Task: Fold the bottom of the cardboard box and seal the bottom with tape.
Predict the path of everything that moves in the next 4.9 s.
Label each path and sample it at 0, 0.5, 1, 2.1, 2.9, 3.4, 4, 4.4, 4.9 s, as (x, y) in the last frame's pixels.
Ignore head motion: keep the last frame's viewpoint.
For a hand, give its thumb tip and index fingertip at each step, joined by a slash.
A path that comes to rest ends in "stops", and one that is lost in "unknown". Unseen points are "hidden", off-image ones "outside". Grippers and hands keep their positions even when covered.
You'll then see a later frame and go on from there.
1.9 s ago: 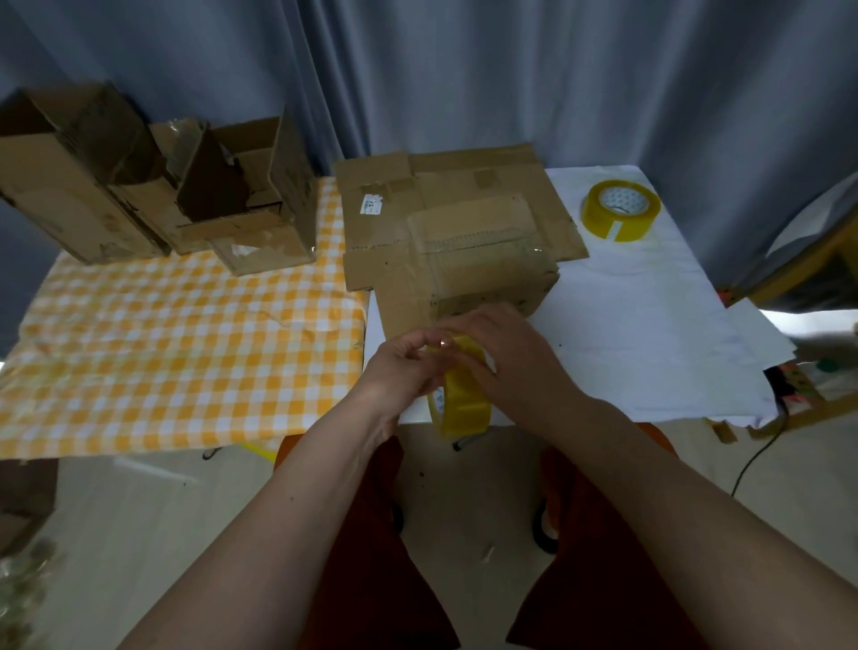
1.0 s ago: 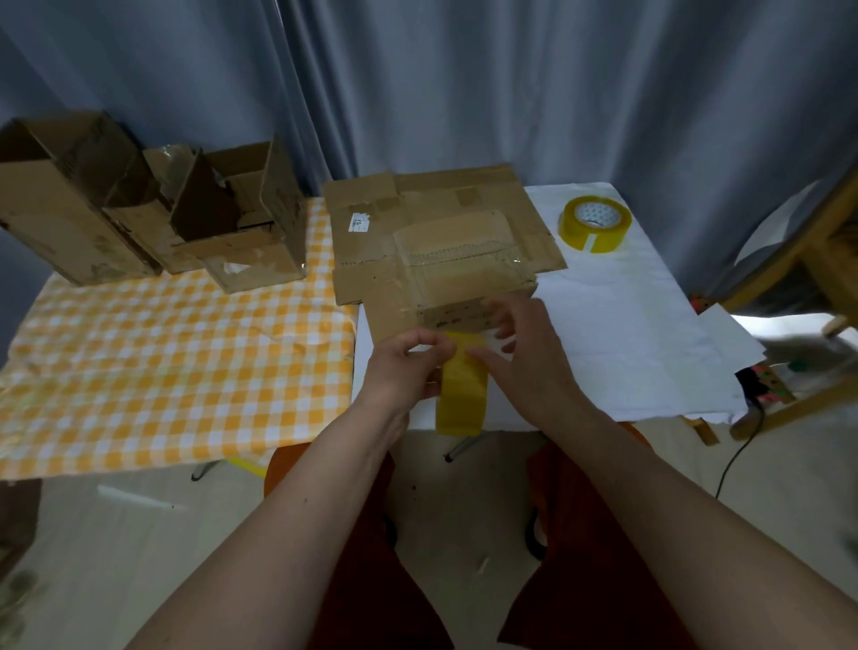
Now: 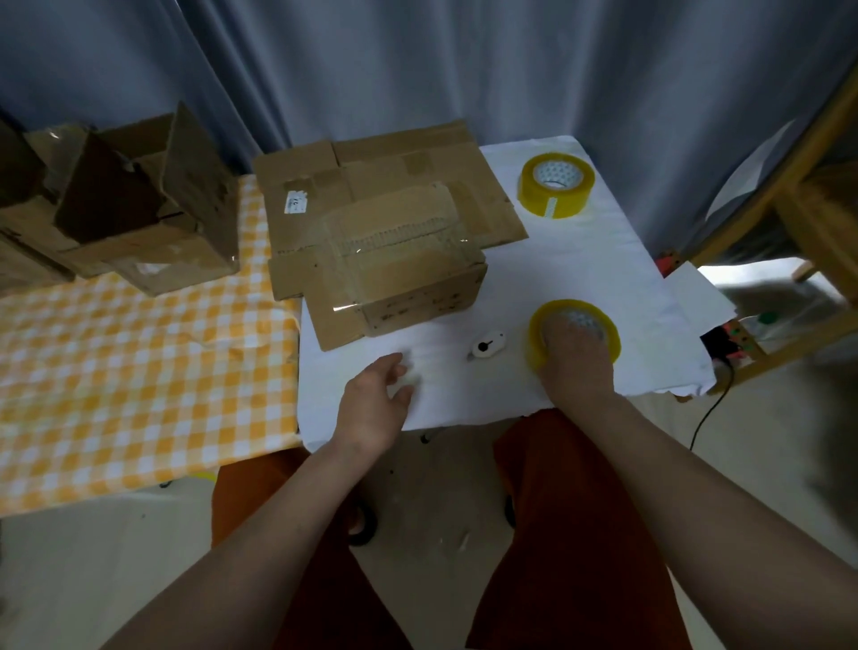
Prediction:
small cardboard box: (399, 263) (397, 254) (391, 250) (402, 246) (397, 244) (368, 242) (348, 337) (370, 351) (375, 334)
left hand: (407, 383)/(397, 349) (320, 329)/(305, 290) (355, 315)/(320, 267) (318, 206)/(317, 188) (338, 249)/(331, 237) (284, 246)/(288, 232) (317, 263)/(317, 262) (317, 270)/(336, 283) (323, 308)/(335, 296)
right hand: (552, 367)/(558, 337) (353, 303)/(355, 252) (353, 294)/(363, 229) (377, 311)/(379, 252) (378, 273)/(377, 225) (398, 237)/(453, 186) (364, 338)/(406, 276) (363, 277)/(373, 275) (403, 286)/(425, 270)

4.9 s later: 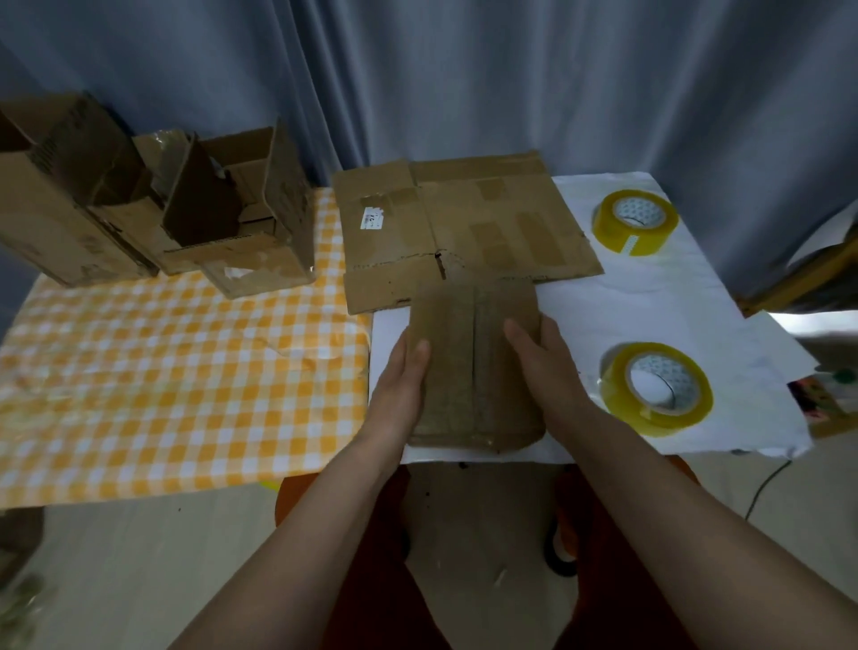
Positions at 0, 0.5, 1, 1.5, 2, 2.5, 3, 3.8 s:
small cardboard box: (475, 365) (484, 329) (492, 328) (494, 333) (484, 347) (462, 346) (466, 344) (464, 357)
roll of yellow packing tape: (656, 387) (656, 387) (656, 387) (656, 387) (656, 387) (656, 387) (655, 386) (579, 378)
left hand: (429, 334)/(432, 322) (501, 366)/(460, 306) (428, 279)/(406, 282) (442, 259)/(454, 278) (426, 285)/(440, 304) (479, 414)/(472, 353) (427, 423)/(469, 368) (526, 398)/(534, 405)
right hand: (507, 319)/(523, 303) (537, 318)/(533, 301) (548, 324)/(542, 313) (555, 327)/(542, 313) (510, 339)/(541, 300) (506, 319)/(528, 299) (642, 422)/(642, 399) (580, 419)/(566, 366)

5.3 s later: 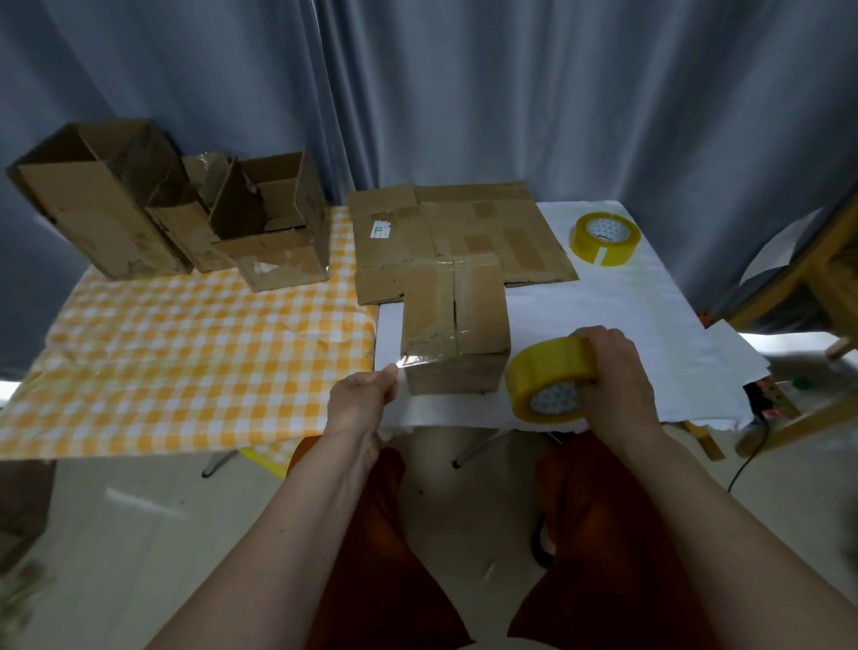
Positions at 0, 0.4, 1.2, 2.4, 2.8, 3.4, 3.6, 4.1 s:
small cardboard box: (454, 324) (454, 324) (454, 324) (459, 316) (459, 317) (519, 306) (524, 300) (521, 294)
roll of yellow packing tape: (551, 381) (556, 368) (542, 355) (536, 367) (535, 382) (521, 400) (500, 386) (492, 388)
small white box cutter: (553, 352) (553, 352) (553, 352) (553, 352) (553, 352) (553, 352) (553, 352) (550, 375)
left hand: (396, 362)/(395, 381) (387, 356)/(388, 376) (387, 349)/(381, 366) (473, 365)/(446, 316) (485, 362)/(460, 326) (503, 356)/(499, 275) (493, 343)/(519, 274) (510, 339)/(448, 270)
right hand: (589, 377)/(577, 339) (587, 370)/(568, 318) (574, 363)/(558, 310) (564, 388)/(552, 339) (545, 389)/(540, 338) (507, 386)/(506, 367) (483, 377)/(482, 359) (562, 382)/(548, 371)

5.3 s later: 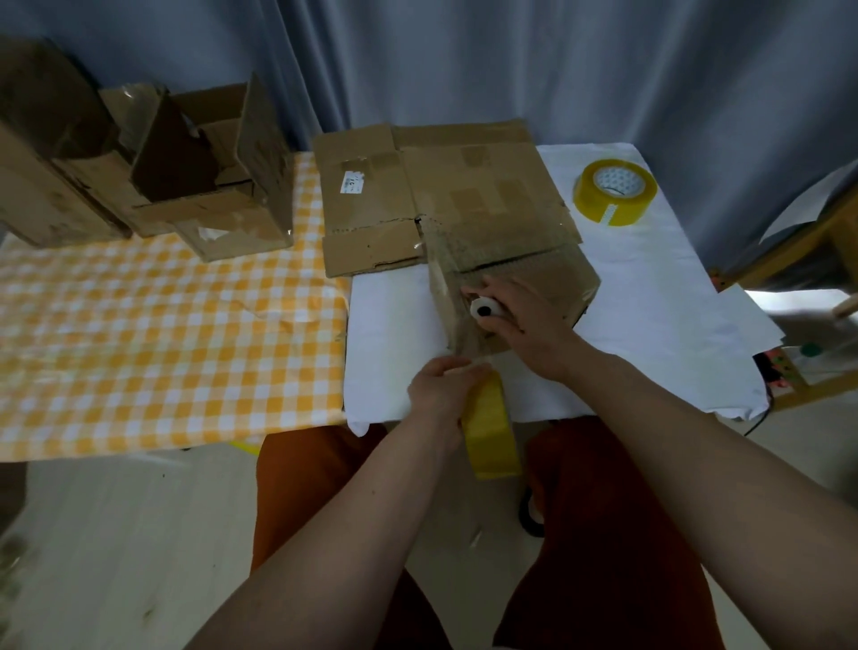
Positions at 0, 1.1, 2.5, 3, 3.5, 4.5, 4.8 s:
roll of yellow packing tape: (489, 425) (451, 396) (474, 403) (457, 428) (463, 422) (475, 440) (486, 442)
small white box cutter: (485, 310) (450, 294) (458, 328) (485, 320) (554, 357) hidden hidden
left hand: (495, 366)/(479, 364) (456, 337)/(450, 340) (465, 339)/(453, 347) (470, 369)/(461, 371) (461, 367)/(463, 368) (473, 371)/(485, 375) (477, 375)/(477, 369)
right hand: (479, 313)/(466, 292) (449, 295)/(438, 288) (458, 322)/(448, 304) (481, 322)/(481, 319) (544, 362)/(553, 350) (478, 376)/(462, 357) (478, 367)/(476, 367)

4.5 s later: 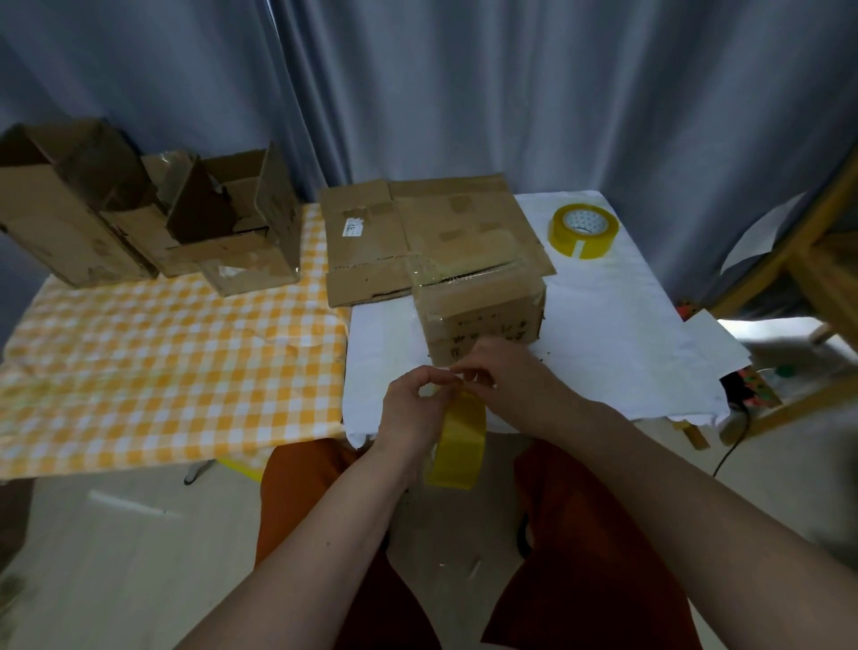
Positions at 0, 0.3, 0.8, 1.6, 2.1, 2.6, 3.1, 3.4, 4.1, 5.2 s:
small cardboard box: (477, 295) (477, 295) (477, 295) (477, 295) (477, 295) (482, 291) (482, 283) (485, 292) (490, 294) (429, 342)
roll of yellow packing tape: (457, 437) (468, 438) (487, 413) (588, 344) (603, 352) stops
left hand: (453, 375)/(463, 376) (457, 377)/(458, 374) (471, 359)/(472, 360) (487, 381)/(494, 348) (456, 386)/(461, 364) (389, 372)/(387, 346) (474, 311)/(433, 289) (430, 293)/(417, 295) (422, 245)/(423, 246) (398, 265)/(404, 295)
right hand: (457, 376)/(444, 363) (455, 367)/(454, 369) (500, 342)/(519, 312) (584, 370)/(583, 352) (575, 357)/(588, 336) (425, 317)/(430, 275) (455, 320)/(447, 266) (459, 337)/(462, 282) (448, 338)/(459, 283) (448, 340)/(514, 301)

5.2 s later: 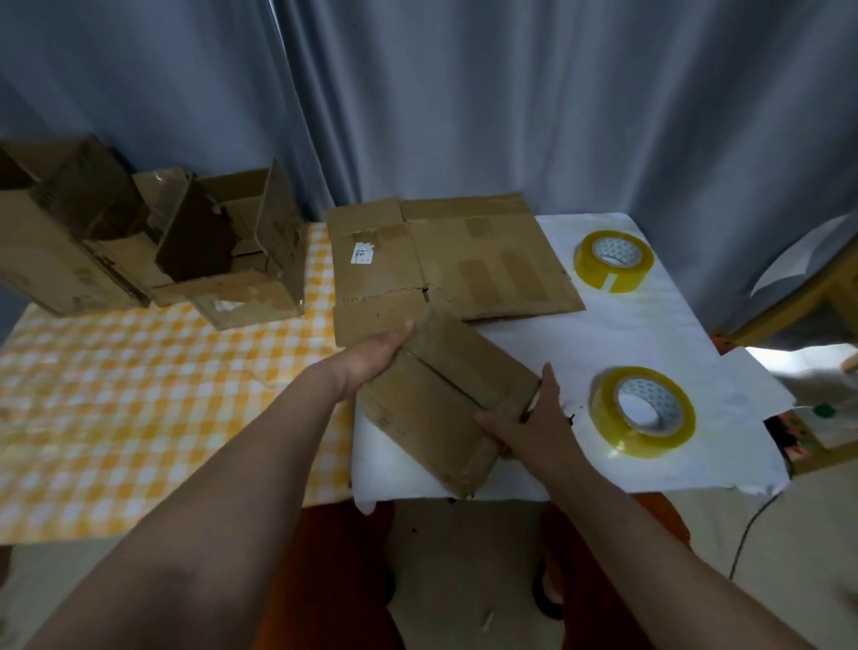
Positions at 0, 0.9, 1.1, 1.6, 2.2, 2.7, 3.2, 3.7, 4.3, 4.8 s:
small cardboard box: (449, 399) (440, 411) (442, 414) (460, 406) (458, 407) (376, 415) (444, 409) (440, 426) (440, 421) (434, 436)
left hand: (417, 316)/(422, 346) (379, 375)/(372, 385) (374, 371)/(367, 391) (491, 421)/(411, 363) (501, 473)/(444, 398) (386, 491)/(344, 418) (405, 428)/(410, 395) (373, 385)/(401, 413) (446, 449)/(402, 364) (433, 482)/(403, 360)
right hand: (475, 408)/(548, 357) (391, 333)/(406, 335) (387, 332)/(412, 338) (464, 331)/(466, 311) (558, 394)/(517, 407) (442, 418)/(434, 413) (445, 464)/(437, 442) (485, 380)/(479, 413) (452, 452)/(490, 376) (417, 480)/(463, 353)

